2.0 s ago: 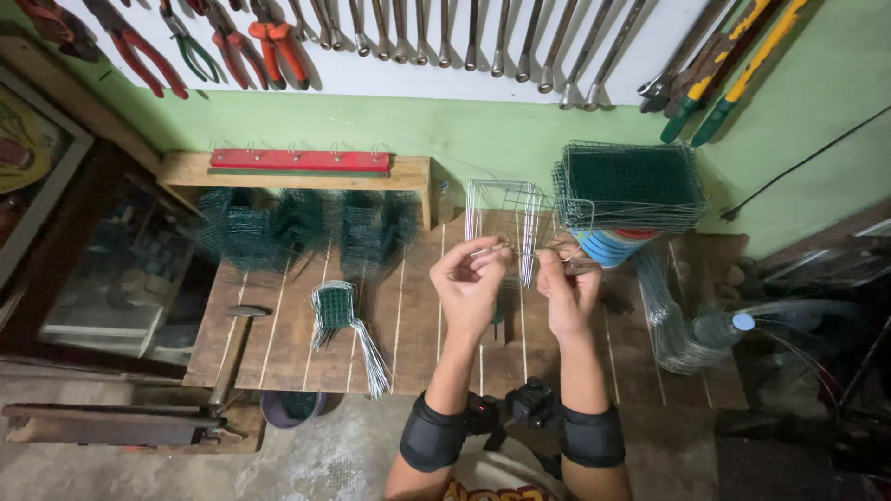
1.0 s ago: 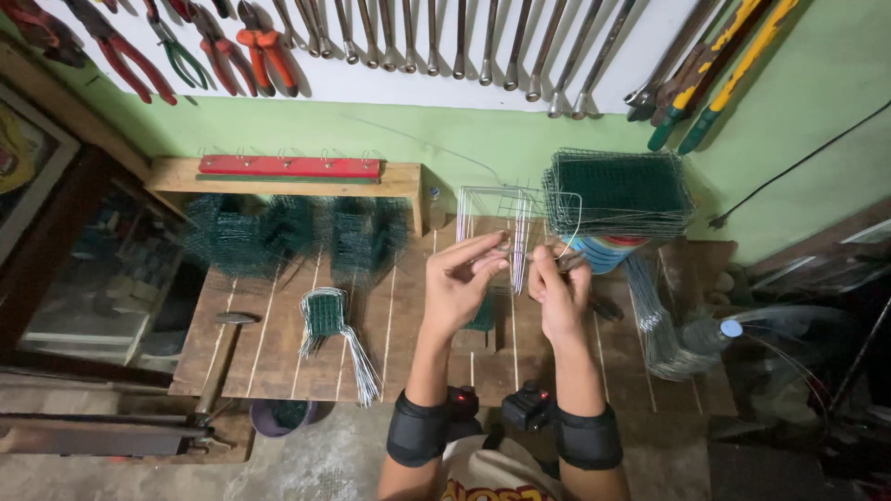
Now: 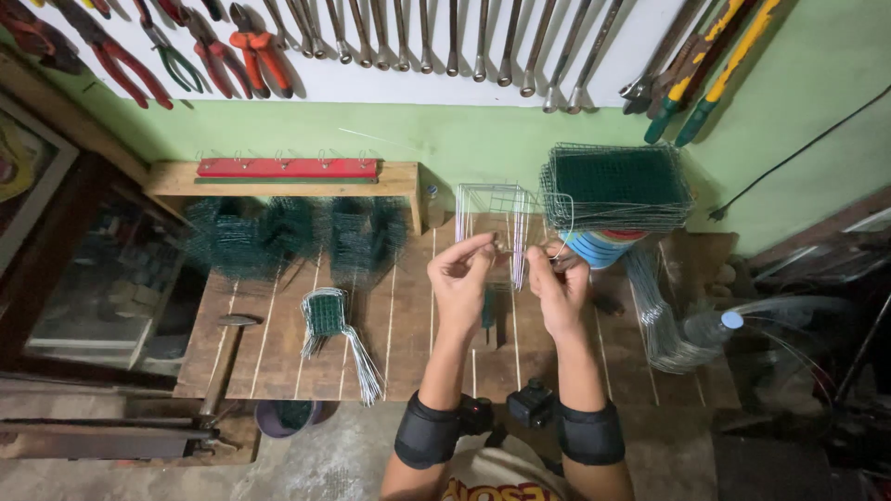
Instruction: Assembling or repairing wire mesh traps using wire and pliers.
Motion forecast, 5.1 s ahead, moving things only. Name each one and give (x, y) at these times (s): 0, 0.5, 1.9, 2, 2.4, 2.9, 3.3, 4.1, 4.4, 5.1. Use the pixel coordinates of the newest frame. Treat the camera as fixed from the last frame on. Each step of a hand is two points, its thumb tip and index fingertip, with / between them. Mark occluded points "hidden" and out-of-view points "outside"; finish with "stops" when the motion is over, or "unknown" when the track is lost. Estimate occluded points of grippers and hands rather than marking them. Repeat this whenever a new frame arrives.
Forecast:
wire mesh panel with bent wire frame: (529, 220) (526, 214) (499, 211) (501, 209) (503, 216) (502, 217) (502, 209) (499, 204) (502, 206) (525, 281)
red-handled pliers: (561, 260) (565, 255) (545, 257) (546, 255) (548, 256) (549, 252) (545, 254) (544, 248) (546, 251) (592, 261)
left hand: (488, 248)/(492, 236) (493, 247)/(468, 209) (496, 249)/(482, 221) (498, 247)/(484, 221) (494, 256)/(490, 226) (509, 264)/(503, 227) (508, 256)/(498, 222) (488, 240)/(491, 215) (495, 238)/(498, 213) (495, 275)/(506, 283)
right hand: (533, 251)/(534, 266) (545, 241)/(544, 261) (522, 247)/(517, 265) (524, 246)/(521, 265) (526, 248)/(527, 261) (530, 241)/(524, 255) (525, 243)/(517, 258) (521, 236)/(510, 249) (524, 238)/(512, 251) (594, 243)/(565, 238)

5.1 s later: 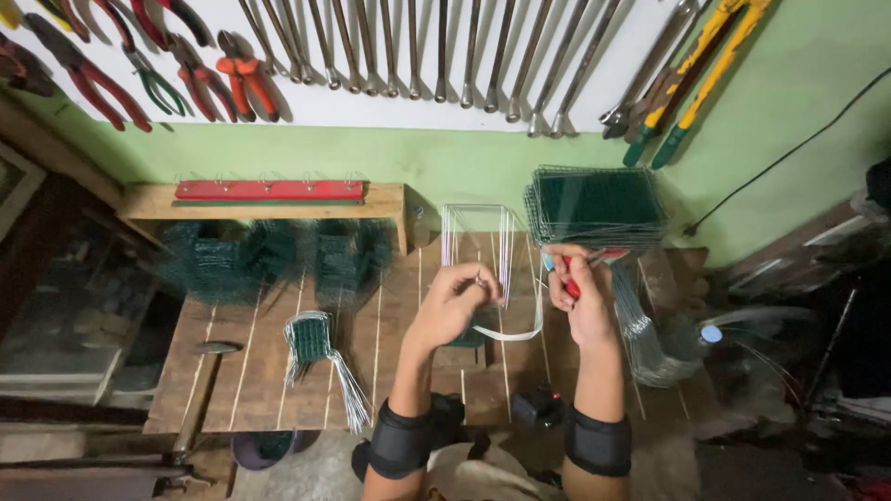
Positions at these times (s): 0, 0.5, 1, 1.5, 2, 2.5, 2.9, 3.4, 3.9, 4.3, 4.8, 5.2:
wire mesh panel with bent wire frame: (512, 295) (524, 218) (497, 221) (497, 221) (497, 222) (494, 239) (494, 231) (496, 224) (496, 224) (486, 232) stops
red-handled pliers: (576, 274) (571, 279) (549, 292) (551, 286) (547, 289) (544, 292) (546, 294) (547, 289) (547, 292) (540, 299) stops
left hand: (483, 290)/(494, 297) (488, 264)/(459, 199) (495, 273)/(490, 238) (479, 271)/(478, 237) (483, 269)/(475, 244) (472, 269)/(468, 258) (471, 269)/(470, 248) (497, 276)/(490, 239) (489, 273)/(482, 244) (479, 268)/(471, 246) (478, 271)/(476, 250) (503, 282)/(495, 248)
right hand: (578, 257)/(550, 253) (588, 251)/(572, 260) (553, 269)/(553, 269) (554, 263)/(542, 269) (552, 270)/(536, 271) (542, 275)/(528, 278) (546, 275)/(531, 278) (549, 265)/(536, 274) (552, 271)/(534, 276) (537, 281)/(526, 285) (535, 282)/(524, 288) (545, 278)/(533, 284)

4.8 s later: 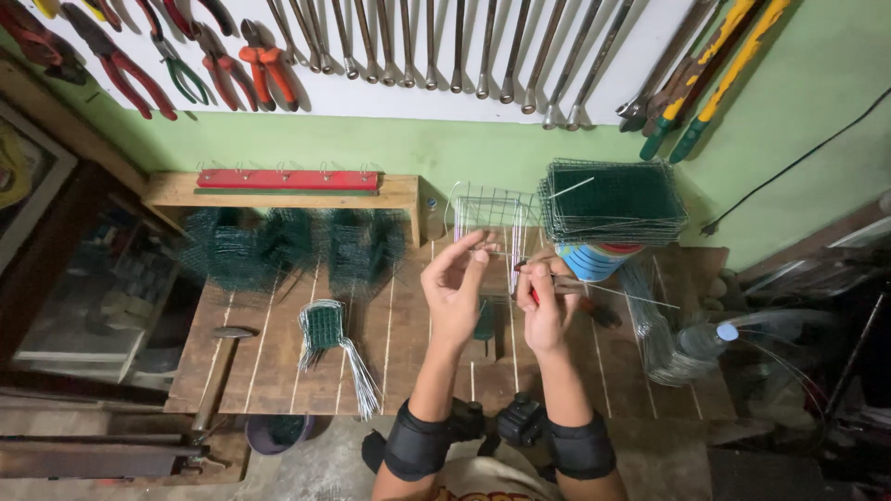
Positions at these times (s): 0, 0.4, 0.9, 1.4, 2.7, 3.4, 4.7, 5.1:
left hand: (482, 255)/(482, 234) (507, 267)/(501, 232) (505, 267)/(498, 231) (504, 260)/(498, 239) (510, 270)/(497, 227) (499, 266)/(480, 230) (514, 267)/(493, 229) (481, 258)/(468, 226)
right hand: (540, 267)/(529, 273) (551, 264)/(538, 270) (545, 264)/(537, 270) (536, 275)/(527, 281) (536, 270)/(525, 279) (521, 274)/(509, 280) (535, 270)/(526, 285) (541, 266)/(532, 274)

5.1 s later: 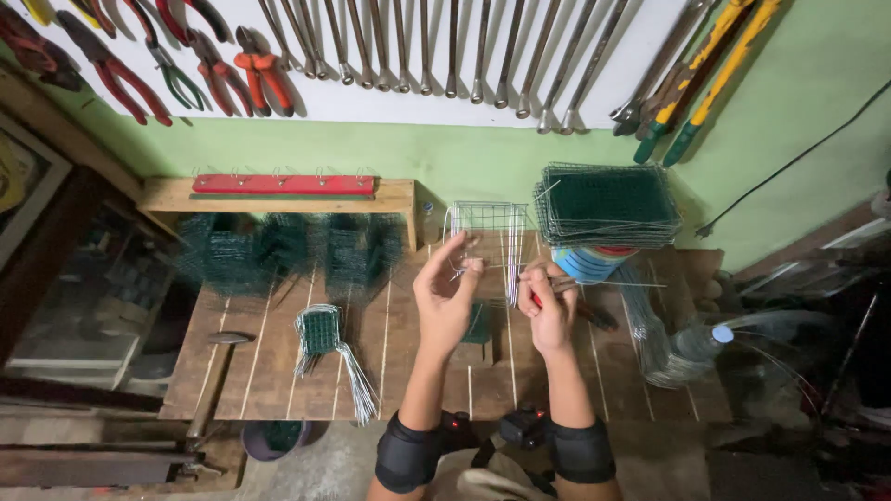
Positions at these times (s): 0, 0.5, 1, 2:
wire mesh panel with bent wire frame: (487, 235) (466, 237) (436, 237) (444, 258)
red-handled pliers: (546, 289) (547, 279) (532, 286) (524, 317)
left hand: (477, 264)/(464, 233) (447, 260)/(432, 224) (411, 258)/(393, 223) (426, 272)/(405, 228)
right hand: (535, 271)/(526, 280) (533, 263)/(531, 267) (529, 265)/(519, 272) (502, 301)/(498, 280)

